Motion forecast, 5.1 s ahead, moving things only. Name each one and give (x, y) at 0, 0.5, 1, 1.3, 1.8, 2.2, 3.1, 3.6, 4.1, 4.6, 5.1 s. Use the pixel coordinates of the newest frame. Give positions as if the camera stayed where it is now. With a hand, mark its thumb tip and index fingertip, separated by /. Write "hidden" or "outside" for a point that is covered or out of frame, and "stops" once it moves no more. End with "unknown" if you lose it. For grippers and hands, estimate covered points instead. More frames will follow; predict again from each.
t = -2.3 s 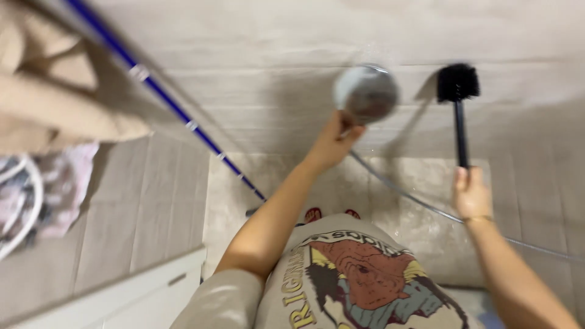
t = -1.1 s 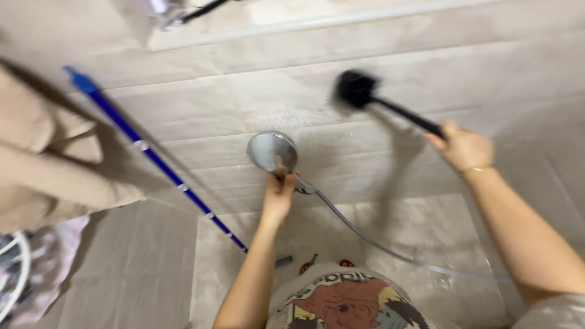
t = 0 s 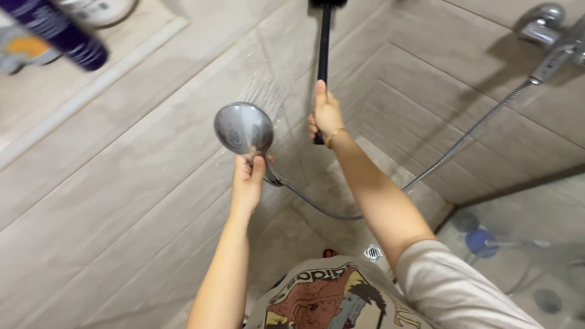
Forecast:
chrome handheld shower head: (244, 130) (284, 69) (314, 45) (325, 48) (330, 19) (325, 3) outside outside outside outside outside
black toilet brush: (324, 50) (335, 34) (360, 29) (374, 17) (376, 63) (392, 9) outside (422, 82) (422, 146) (421, 160) (445, 188)
left hand: (260, 157)/(261, 156) (287, 101)/(281, 105) (311, 84)/(298, 77) (326, 84)/(310, 83) (332, 51)/(321, 54) (334, 31)/(326, 34) (357, 22)/(347, 27) (389, 41)/(377, 31) (455, 21)/(445, 2) (510, 46)/(498, 20) (550, 55)/(556, 17)
right hand: (318, 91)/(313, 114) (326, 72)/(313, 94) (355, 54)/(344, 70) (369, 48)/(361, 59) (383, 92)/(384, 98) (425, 73)/(423, 48) (445, 79)/(462, 55) (407, 121)/(418, 108) (404, 179)/(417, 170) (395, 200)/(414, 191) (405, 225)/(426, 218)

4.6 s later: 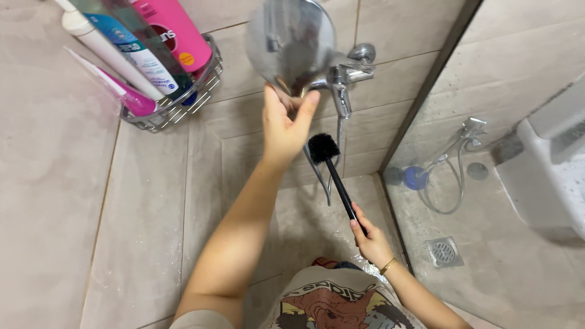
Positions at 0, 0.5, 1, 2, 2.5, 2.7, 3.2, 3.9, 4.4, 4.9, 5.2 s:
chrome handheld shower head: (291, 46) (330, 51) (390, 78) (437, 208) (420, 226) (411, 226) (378, 229) (310, 226) (273, 202) (288, 197) (289, 196)
black toilet brush: (335, 180) (367, 182) (402, 202) (452, 266) (443, 284) (445, 283) (439, 284) (431, 283) (433, 282) (438, 281) (438, 280)
left hand: (316, 97)/(294, 87) (342, 91)/(321, 67) (400, 101)/(373, 96) (439, 222)/(426, 196) (414, 247)/(389, 231) (407, 247)/(385, 234) (372, 247)/(354, 238) (313, 245)/(295, 241) (291, 225)/(276, 227) (304, 218)/(289, 219) (306, 217)/(293, 218)
right hand: (351, 222)/(353, 203) (375, 233)/(379, 212) (407, 259)/(415, 237) (463, 317)/(469, 297) outside/(461, 311) outside/(460, 310) outside/(456, 310) outside/(451, 308) outside/(454, 307) stops

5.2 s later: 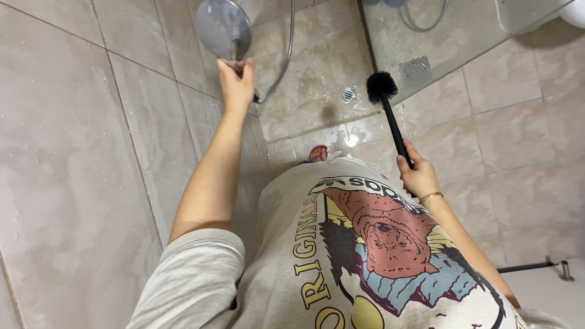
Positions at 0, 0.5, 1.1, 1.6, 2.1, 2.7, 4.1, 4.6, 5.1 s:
chrome handheld shower head: (224, 30) (247, 29) (231, 36) (293, 66) (329, 77) (340, 70) (368, 27) outside outside
black toilet brush: (390, 117) (390, 117) (386, 110) (325, 89) (302, 48) (296, 42) (341, 8) (352, 28) outside
left hand: (251, 59)/(235, 62) (270, 57)/(252, 53) (259, 64)/(243, 75) (307, 99)/(285, 96) (299, 66)/(306, 77) (346, 48)/(354, 40) (335, 96)/(329, 81) (293, 60)/(285, 64) outside
right hand: (397, 158)/(404, 139) (398, 157)/(404, 139) (392, 144)/(394, 129) (316, 111)/(315, 87) (306, 125)/(311, 110) (311, 123)/(317, 125) (329, 75)/(333, 91) (357, 66)/(352, 46) outside

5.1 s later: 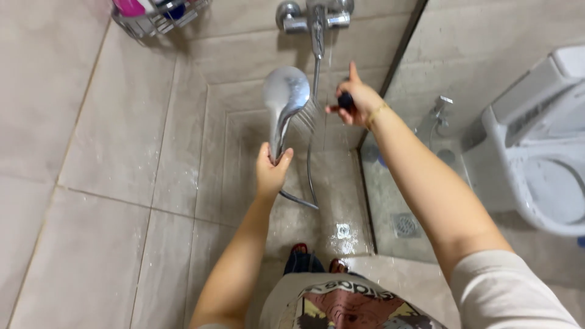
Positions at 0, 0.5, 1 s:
chrome handheld shower head: (286, 93) (255, 8) outside
black toilet brush: (346, 97) (360, 27) (353, 93)
chrome faucet lever: hidden outside (334, 9)
left hand: (291, 151)/(281, 154) (252, 75)/(243, 72) outside
right hand: (339, 95)/(353, 66) (332, 44)/(350, 4) (344, 114)/(361, 78)

